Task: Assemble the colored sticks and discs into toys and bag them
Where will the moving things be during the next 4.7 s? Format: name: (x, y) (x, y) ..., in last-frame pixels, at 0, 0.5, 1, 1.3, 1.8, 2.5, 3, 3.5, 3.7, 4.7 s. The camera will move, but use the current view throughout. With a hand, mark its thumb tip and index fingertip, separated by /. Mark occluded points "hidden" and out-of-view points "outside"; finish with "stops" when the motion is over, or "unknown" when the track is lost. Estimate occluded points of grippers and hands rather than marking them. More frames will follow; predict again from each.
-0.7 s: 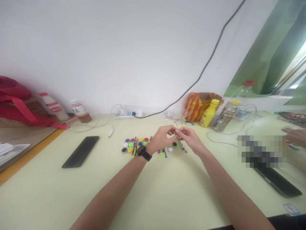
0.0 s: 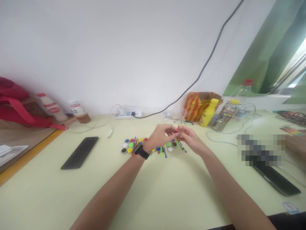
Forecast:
red plastic disc: (177, 132) (170, 136) (173, 140) (178, 149) (177, 149) (176, 148) stops
red arrow stick: (179, 130) (184, 136) (178, 135) (182, 140) (181, 145) (182, 147) (183, 147) (180, 148) stops
left hand: (179, 135)/(180, 135) (179, 139)/(177, 139) (176, 145)/(175, 144) (179, 151)/(179, 152) (179, 150)/(179, 145) (182, 153)/(182, 141) (182, 153)/(181, 142) (173, 129)/(172, 121) (142, 112)/(145, 112) (128, 146)/(129, 136)
right hand: (177, 134)/(177, 133) (185, 138)/(184, 137) (178, 141)/(178, 141) (182, 144)/(181, 144) (181, 143)/(179, 143) (183, 139)/(180, 138) (183, 143)/(180, 142) (179, 143)/(178, 142) (179, 141)/(178, 140) (169, 146)/(169, 137)

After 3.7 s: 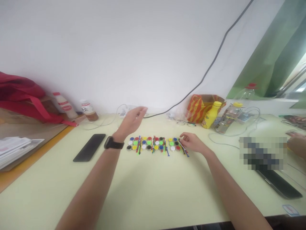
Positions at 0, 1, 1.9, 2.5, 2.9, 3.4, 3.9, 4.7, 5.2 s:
white plastic disc: (173, 148) (173, 148) (173, 148) (173, 148) (173, 148) (173, 148) (173, 145) (156, 167) (152, 167)
left hand: (148, 111)/(150, 111) (133, 143)/(134, 134) (132, 143)/(134, 134) (130, 142)/(133, 134) (131, 141)/(132, 133) (131, 141)/(132, 133) (132, 140)/(134, 131) (151, 171)/(156, 164) (152, 171)/(152, 169)
right hand: (181, 141)/(181, 140) (172, 145)/(172, 136) (176, 141)/(175, 132) (176, 143)/(175, 136) (178, 140)/(176, 134) (172, 151)/(170, 148) (172, 147)/(171, 146) (169, 152)/(169, 154) (181, 148)/(182, 150)

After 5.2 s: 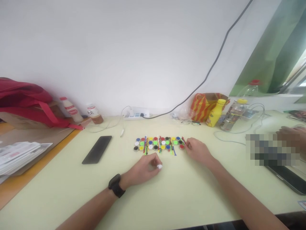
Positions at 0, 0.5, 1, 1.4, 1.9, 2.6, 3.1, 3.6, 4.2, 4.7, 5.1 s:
white plastic disc: (160, 167) (160, 166) (158, 163) (159, 161) (159, 159) (161, 165) (162, 159) (164, 159) (162, 157) (163, 159) (164, 160)
white arrow stick: hidden hidden (183, 134) (162, 160) (163, 159) (162, 167) (164, 163) (165, 162) (164, 160) (164, 162) (164, 163)
left hand: (161, 169)/(161, 167) (164, 170)/(164, 170) (163, 167)/(163, 165) (164, 170)/(165, 161) (161, 162)/(163, 157) (163, 166)/(167, 163) (162, 160)/(161, 157) (163, 161)/(163, 159) (162, 161)/(162, 158) (163, 162)/(163, 158) (164, 164)/(164, 160)
right hand: (188, 146)/(189, 149) (188, 147)/(189, 149) (186, 139)/(188, 143) (171, 155)/(172, 155) (168, 158)/(168, 162) (169, 157)/(168, 156) (172, 158)/(167, 150) (166, 162)/(168, 157) (172, 157)/(170, 142) (168, 158)/(172, 159) (166, 162)/(167, 160)

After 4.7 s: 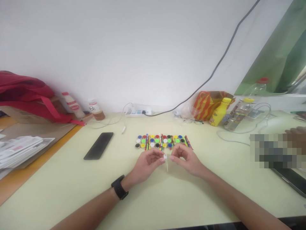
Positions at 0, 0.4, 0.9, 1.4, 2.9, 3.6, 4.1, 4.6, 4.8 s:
white plastic disc: (165, 157) (166, 159) (164, 157) (166, 159) (166, 159) hidden hidden (211, 150) (211, 150)
white arrow stick: (167, 160) (167, 161) (166, 159) (167, 161) (168, 161) (167, 167) (209, 150) (212, 150) (212, 150)
left hand: (165, 160)/(165, 156) (166, 162)/(167, 158) (165, 160)/(164, 157) (166, 161)/(166, 158) (166, 162)/(166, 160) (160, 153)/(156, 157) (162, 155)/(159, 159) stops
right hand: (171, 157)/(175, 157) (168, 160)/(170, 158) (175, 153)/(183, 170) (169, 162)/(171, 160) (167, 159)/(169, 154) (173, 173)/(179, 176) (209, 155)/(213, 160) (207, 146)/(207, 146) (195, 143)/(191, 143)

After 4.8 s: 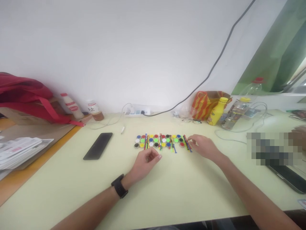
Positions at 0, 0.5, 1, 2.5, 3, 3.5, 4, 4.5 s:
red plastic disc: (182, 144) (182, 144) (182, 144) (161, 155) (159, 157) (161, 158) hidden hidden
red arrow stick: (188, 142) (192, 138) (190, 136) (168, 153) (159, 160) (159, 160) (161, 161) (163, 161)
left hand: (161, 156)/(158, 160) (162, 156)/(158, 161) (162, 157)/(158, 161) (162, 157)/(164, 154) (164, 162)/(164, 157) (163, 162)/(166, 158) (161, 163)/(166, 160) (163, 165)/(167, 162)
right hand: (192, 142)/(189, 143) (195, 137)/(195, 138) (191, 139)/(189, 140) (173, 155)/(168, 152) (168, 161)/(163, 160) (167, 160)/(167, 158) (169, 154)/(168, 155) (169, 154)/(168, 156)

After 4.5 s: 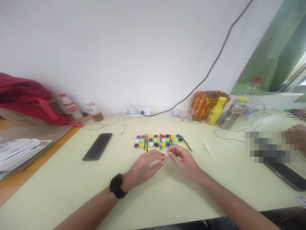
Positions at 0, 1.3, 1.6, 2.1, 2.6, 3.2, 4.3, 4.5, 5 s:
left hand: (163, 164)/(167, 162) (162, 156)/(160, 154) (163, 158)/(161, 154) stops
right hand: (169, 153)/(168, 156) (175, 147)/(179, 167) (170, 156)/(172, 157) (170, 156)/(169, 143) (170, 156)/(178, 165) (169, 161)/(167, 145) (170, 160)/(167, 144) (170, 158)/(170, 140) (168, 159)/(173, 162)

